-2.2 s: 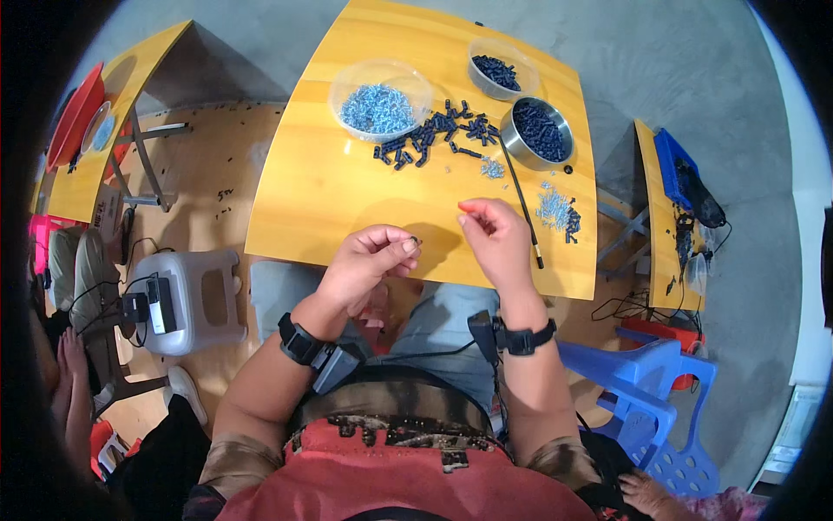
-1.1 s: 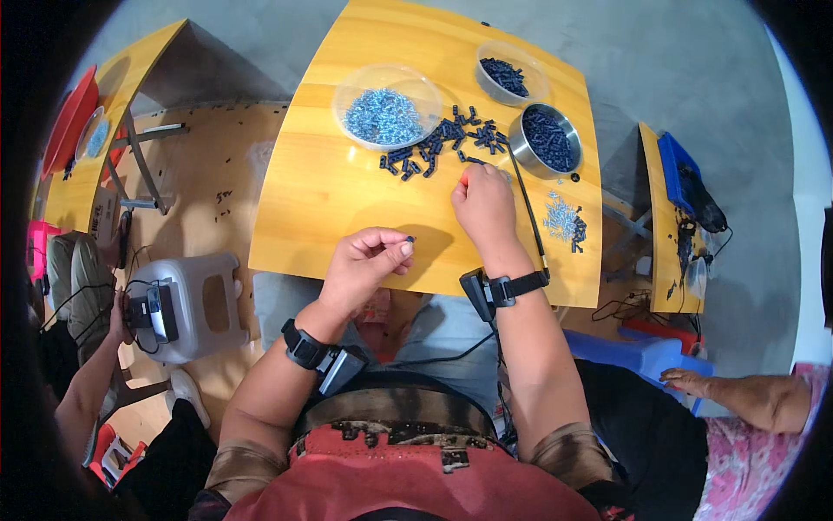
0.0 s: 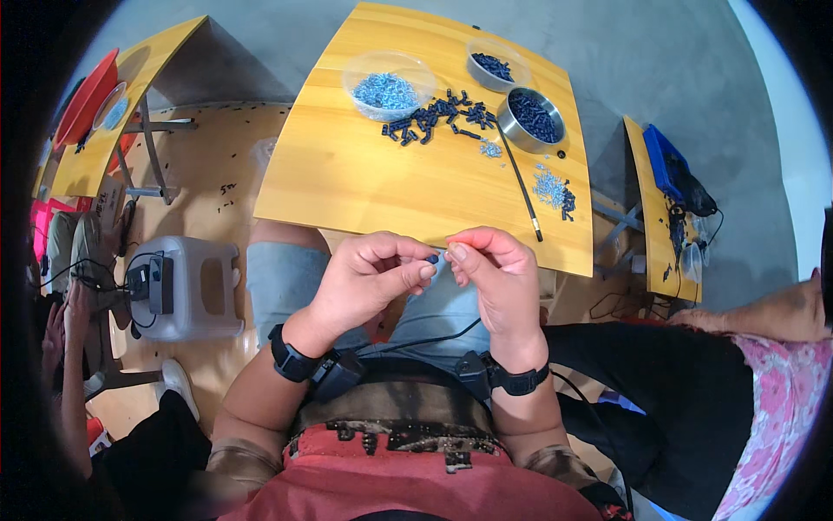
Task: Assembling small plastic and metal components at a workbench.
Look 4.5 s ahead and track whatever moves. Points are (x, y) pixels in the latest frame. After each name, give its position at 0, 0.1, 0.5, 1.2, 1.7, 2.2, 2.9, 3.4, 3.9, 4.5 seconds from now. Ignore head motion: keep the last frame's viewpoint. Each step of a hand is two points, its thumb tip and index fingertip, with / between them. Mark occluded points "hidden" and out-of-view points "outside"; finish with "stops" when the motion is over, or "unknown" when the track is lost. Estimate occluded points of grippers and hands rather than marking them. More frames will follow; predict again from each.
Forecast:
small dark blue plastic housing: (432, 259) (434, 264) (437, 276) (395, 233) (406, 246) (411, 245) (435, 270) (431, 259) (435, 262) (437, 264)
left hand: (424, 271)/(429, 262) (426, 277)/(431, 267) (430, 290)/(436, 279) (384, 237)/(395, 228) (400, 251)/(402, 243) (398, 242)/(405, 243) (425, 271)/(433, 263) (416, 260)/(423, 257) (425, 266)/(434, 264) (430, 275)/(434, 270)
right hand: (454, 249)/(448, 242) (449, 259)/(444, 253) (447, 269)/(445, 263) (440, 271)/(439, 265) (438, 258)/(433, 252) (437, 260)/(435, 254) stops

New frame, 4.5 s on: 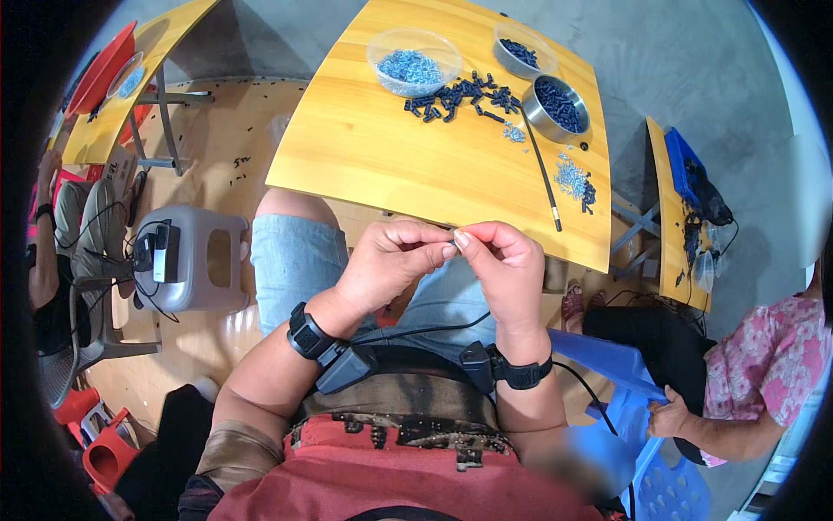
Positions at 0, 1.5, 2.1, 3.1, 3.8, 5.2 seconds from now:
small dark blue plastic housing: (454, 244) hidden hidden (409, 151) stops
dark blue plastic cylinder: (500, 120) (500, 120) (500, 120) (500, 120) (500, 120) (492, 141)
left hand: (446, 254)/(451, 250) (436, 238)/(440, 241) (424, 218)/(432, 224) (402, 152)/(406, 155) stops
right hand: (459, 238)/(459, 235) (445, 253)/(453, 230) (438, 237)/(444, 224) (518, 154)/(521, 154) (522, 165)/(524, 165) (501, 148)/(502, 142)

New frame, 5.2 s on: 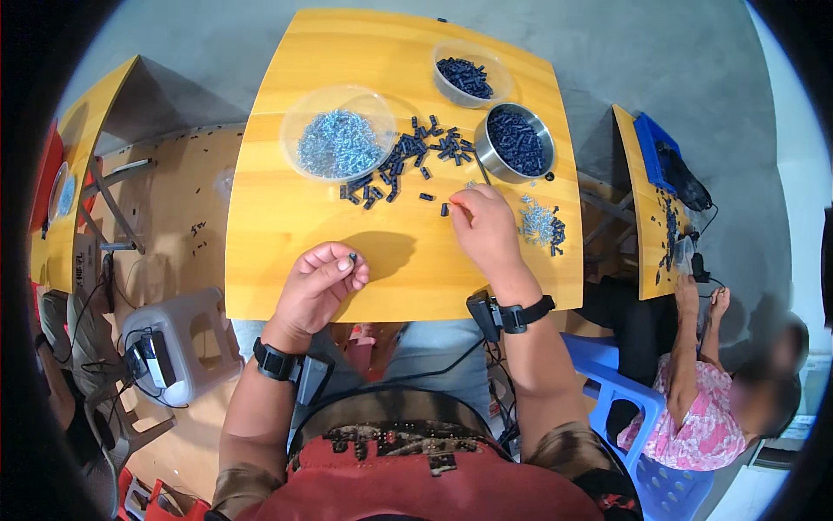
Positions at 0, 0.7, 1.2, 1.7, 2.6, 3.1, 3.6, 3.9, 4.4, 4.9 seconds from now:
small dark blue plastic housing: (353, 258) (352, 257) (353, 260) (353, 265) (372, 288) (382, 299) (403, 329) (411, 352) (415, 360) (410, 362)
thin dark blue plastic insert: hidden hidden hidden hidden hidden (393, 305) (411, 329) (424, 348) (420, 356) (414, 363)
left hand: (342, 261)/(349, 263) (343, 261)/(349, 263) (343, 266)/(351, 265) (345, 272)/(354, 268) (364, 283)/(368, 280) (376, 309)/(378, 301) (393, 337)/(399, 328) (399, 360)/(407, 349) (408, 371)/(412, 358) (407, 375)/(412, 364)
right hand: (456, 209)/(457, 202) (459, 202)/(461, 196) (467, 128)/(466, 132) (457, 131)/(458, 134) (387, 305)/(389, 296) (394, 321)/(396, 308) (420, 333)/(416, 326) (435, 350)/(432, 341) (429, 360)/(430, 350) (426, 364)/(427, 354)

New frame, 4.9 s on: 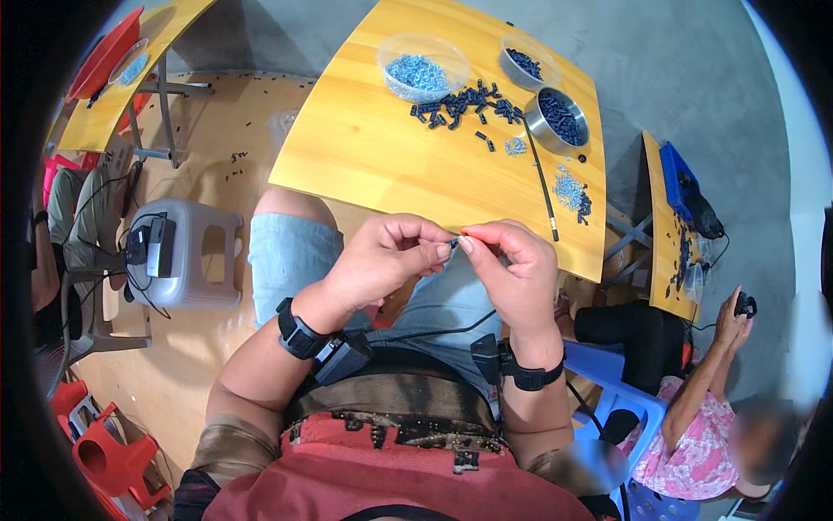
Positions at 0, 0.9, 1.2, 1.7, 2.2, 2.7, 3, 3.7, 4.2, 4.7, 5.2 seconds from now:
small dark blue plastic housing: (450, 244) (441, 235) (444, 229) (445, 223) (444, 231) (447, 233) (448, 220) hidden hidden (441, 231) hidden
thin dark blue plastic insert: (456, 241) (446, 232) (449, 226) (448, 217) hidden hidden hidden hidden hidden hidden hidden
left hand: (445, 253)/(450, 251) (437, 243)/(437, 246) (438, 235)/(439, 241) (435, 224)/(439, 230) (441, 237)/(443, 245) (438, 233)/(445, 239) (437, 223)/(447, 229) (440, 228)/(447, 234) (429, 231)/(438, 240) stops
right hand: (467, 244)/(470, 234) (456, 235)/(459, 230) (453, 237)/(458, 223) (444, 245)/(455, 213) (446, 253)/(451, 227) (445, 251)/(453, 239) (443, 240)/(453, 221) (445, 242)/(455, 229) (438, 245)/(447, 229) (438, 250)/(445, 226) (435, 248)/(441, 225)

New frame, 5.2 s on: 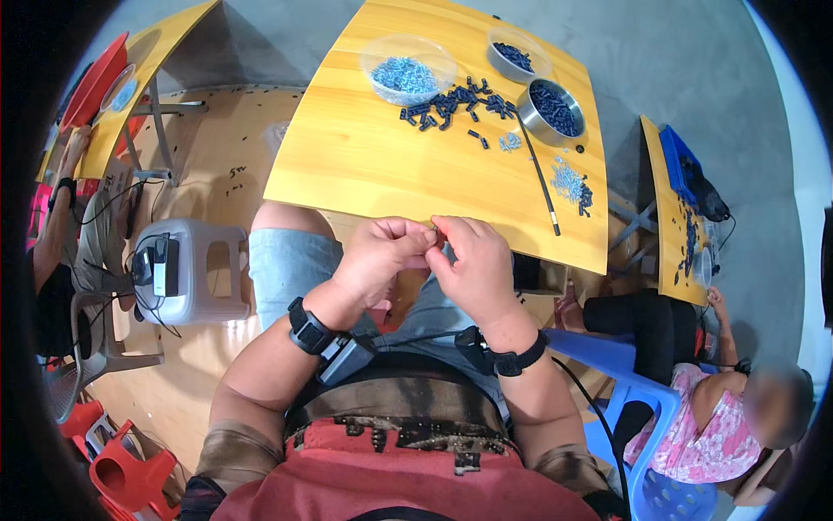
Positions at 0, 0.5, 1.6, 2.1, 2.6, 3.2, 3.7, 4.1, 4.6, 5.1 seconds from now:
small dark blue plastic housing: hidden hidden hidden hidden (438, 233) (448, 246) (455, 256) (535, 279) hidden hidden
left hand: (428, 235)/(436, 238) (429, 240)/(435, 249) (433, 240)/(441, 244) (433, 240)/(440, 246) (425, 222)/(437, 232) (436, 236)/(441, 239) (444, 256)/(448, 262) (436, 255)/(437, 262) (429, 238)/(431, 246) (417, 200)/(423, 205)
right hand: (433, 251)/(438, 228) (434, 257)/(437, 244) (436, 255)/(438, 238) (436, 256)/(440, 243) (438, 246)/(447, 226) (443, 247)/(449, 232) (451, 267)/(459, 250) (526, 285)/(530, 277) (533, 282)/(531, 283) (491, 215)/(492, 206)

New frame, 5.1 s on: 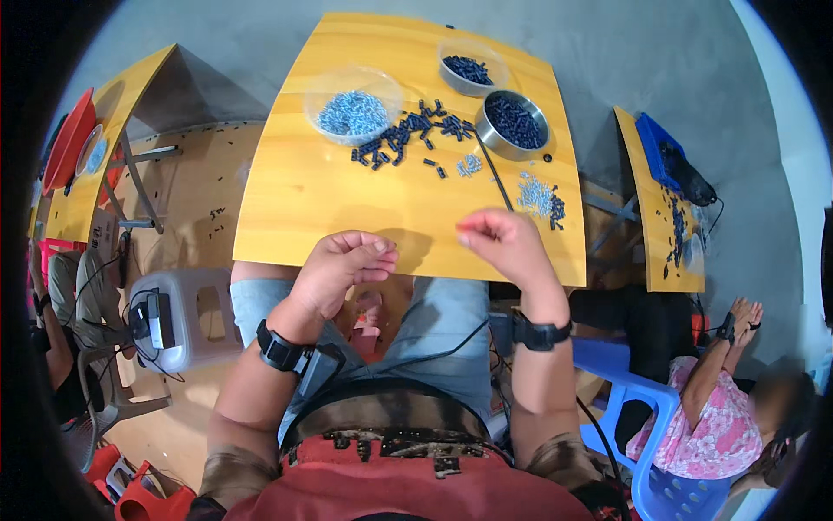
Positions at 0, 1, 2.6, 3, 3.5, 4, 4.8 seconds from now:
dark blue plastic cylinder: (441, 172) (409, 219) (417, 273) (410, 279) (417, 275) (417, 266) (412, 265)
left hand: (377, 246)/(385, 249) (393, 227)/(399, 227) (402, 269)/(408, 272) (402, 271)/(407, 277) (407, 271)/(411, 274) (391, 249)/(407, 269) (403, 267)/(408, 268)
right hand: (455, 250)/(456, 240) (413, 232)/(420, 225) (413, 286)/(414, 270) (407, 291)/(411, 273) (417, 289)/(421, 271) (419, 279)/(424, 262) (417, 284)/(419, 262)

